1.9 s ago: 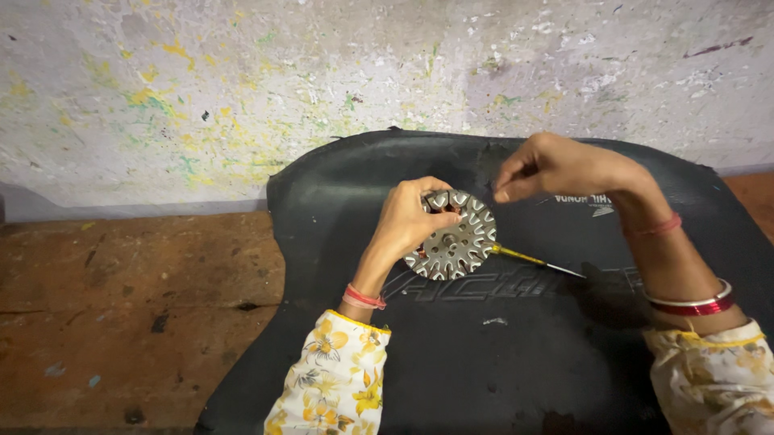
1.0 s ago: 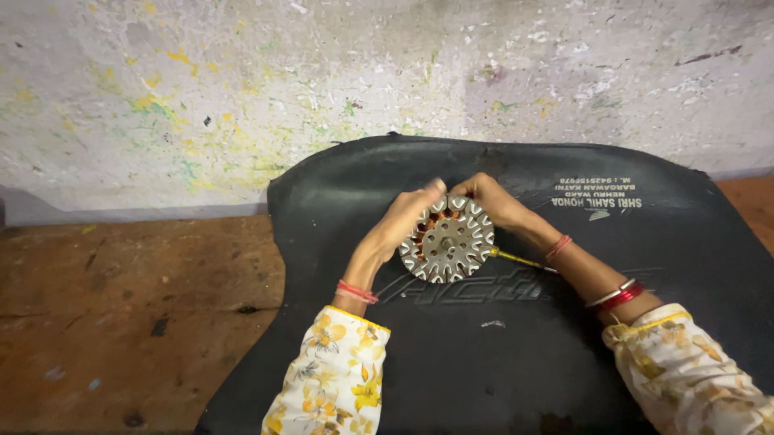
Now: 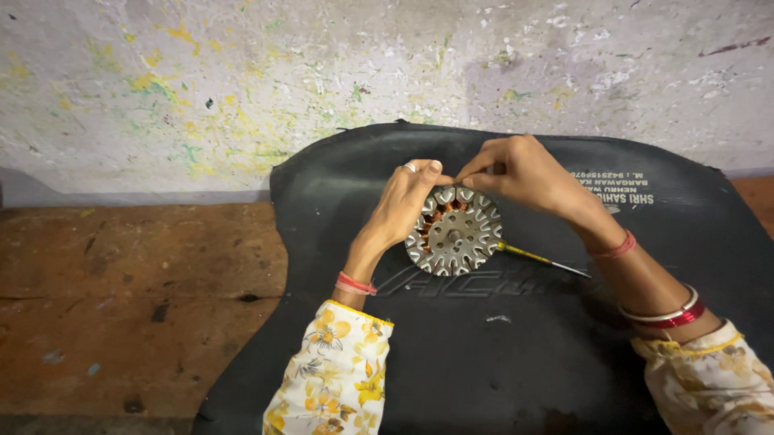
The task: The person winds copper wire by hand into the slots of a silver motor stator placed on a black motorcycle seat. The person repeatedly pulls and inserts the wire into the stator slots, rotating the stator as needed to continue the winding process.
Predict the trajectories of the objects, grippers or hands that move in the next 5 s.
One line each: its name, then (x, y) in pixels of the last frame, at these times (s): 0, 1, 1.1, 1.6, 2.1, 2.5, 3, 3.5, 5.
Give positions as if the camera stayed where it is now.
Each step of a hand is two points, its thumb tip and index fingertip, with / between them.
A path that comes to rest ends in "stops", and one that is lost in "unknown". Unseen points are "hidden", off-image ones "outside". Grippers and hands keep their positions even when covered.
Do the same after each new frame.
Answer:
thin copper wire: (457, 185) (454, 199) (457, 199) (470, 198) (483, 196) (470, 189) (459, 183) hidden hidden
left hand: (436, 162)/(443, 180) (444, 174)/(434, 186) (444, 176)/(426, 197) (456, 196)/(450, 181) (466, 214)/(464, 204) (468, 212)/(462, 200) (427, 170)/(455, 185) (444, 184)/(434, 188) (459, 219)/(454, 203)
right hand: (468, 185)/(461, 176) (470, 204)/(460, 191) (474, 214)/(462, 202) (480, 250)/(464, 243) (493, 185)/(490, 173) (482, 183)/(479, 174) (472, 192)/(463, 184) (487, 186)/(486, 179) (508, 217)/(493, 208)

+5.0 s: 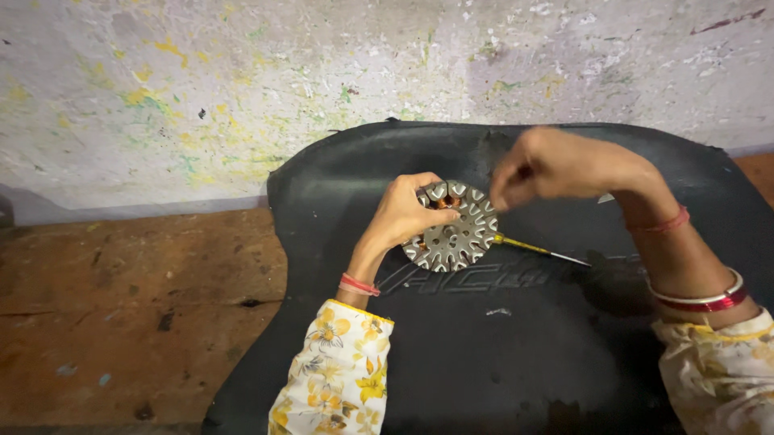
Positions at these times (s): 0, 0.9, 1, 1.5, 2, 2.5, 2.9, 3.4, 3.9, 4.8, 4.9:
thin copper wire: hidden (454, 179) (452, 180) (445, 185) (463, 191) (482, 197) (469, 187) (472, 185) hidden hidden hidden
left hand: (456, 214)/(450, 198) (431, 172)/(450, 176) (428, 174)/(449, 183) (432, 178)/(430, 181) (434, 173)/(421, 196) (458, 212)/(455, 200) (459, 209)/(456, 196) (462, 210)/(457, 196) (455, 194)/(461, 187) (434, 181)/(434, 199) (436, 180)/(430, 202)
right hand: (503, 210)/(488, 202) (462, 178)/(457, 176) (463, 175)/(459, 173) (459, 183)/(453, 178) (474, 214)/(462, 204) (497, 190)/(487, 183) (477, 183)/(473, 176) (479, 178)/(475, 173) (465, 184)/(460, 189) (632, 309)/(631, 325) (654, 325)/(652, 338)

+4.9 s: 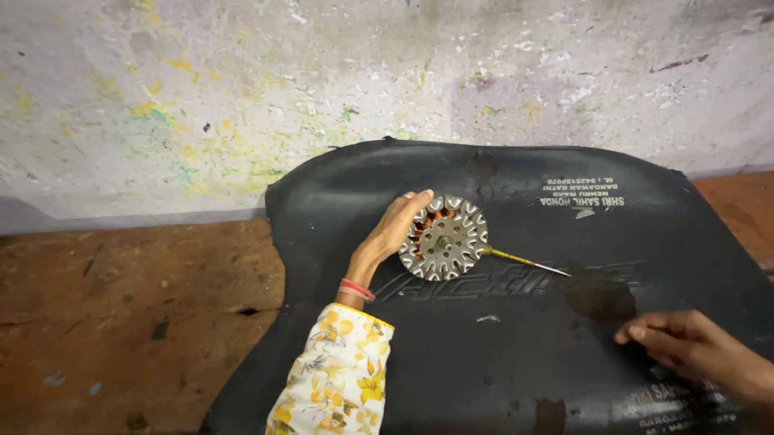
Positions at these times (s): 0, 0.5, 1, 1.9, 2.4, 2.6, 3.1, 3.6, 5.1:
thin copper wire: hidden hidden hidden (440, 166) (440, 175) (440, 179) (440, 188) hidden hidden
left hand: (426, 194)/(421, 215) (424, 195)/(434, 210) (420, 195)/(428, 200) (434, 183)/(414, 145) (400, 167)/(413, 171) (432, 182)/(440, 184) (425, 187)/(433, 187) (424, 193)/(430, 197) (445, 223)/(446, 214)
right hand: (633, 329)/(631, 341) (621, 220)/(624, 225) (519, 80)/(514, 87) (459, 159)/(457, 157) (491, 163)/(487, 149) (460, 172)/(447, 142) (455, 177)/(451, 169) (451, 209)/(443, 200) (535, 262)/(532, 263)

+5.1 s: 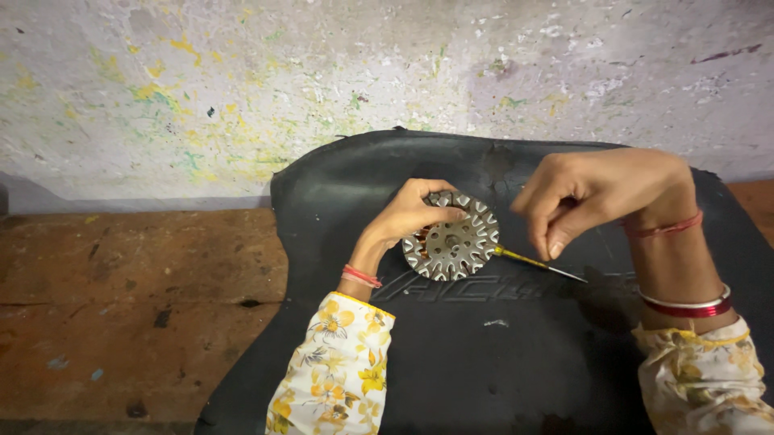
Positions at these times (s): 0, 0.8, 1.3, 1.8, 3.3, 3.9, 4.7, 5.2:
thin copper wire: hidden (497, 184) (503, 165) hidden (474, 189) (480, 183) (454, 187) (464, 211)
left hand: (461, 217)/(462, 208) (465, 229)/(459, 212) (464, 222)/(459, 211) (464, 223)/(460, 212) (473, 215)/(470, 211) (472, 216)/(468, 212) (423, 160)/(444, 191) (444, 179)/(434, 206)
right hand: (556, 260)/(552, 260) (512, 166)/(505, 165) (515, 133)/(513, 137) (518, 201)/(476, 132) (477, 181)/(476, 175) (485, 165)/(484, 160) (475, 183)/(469, 176) (481, 219)/(466, 213)

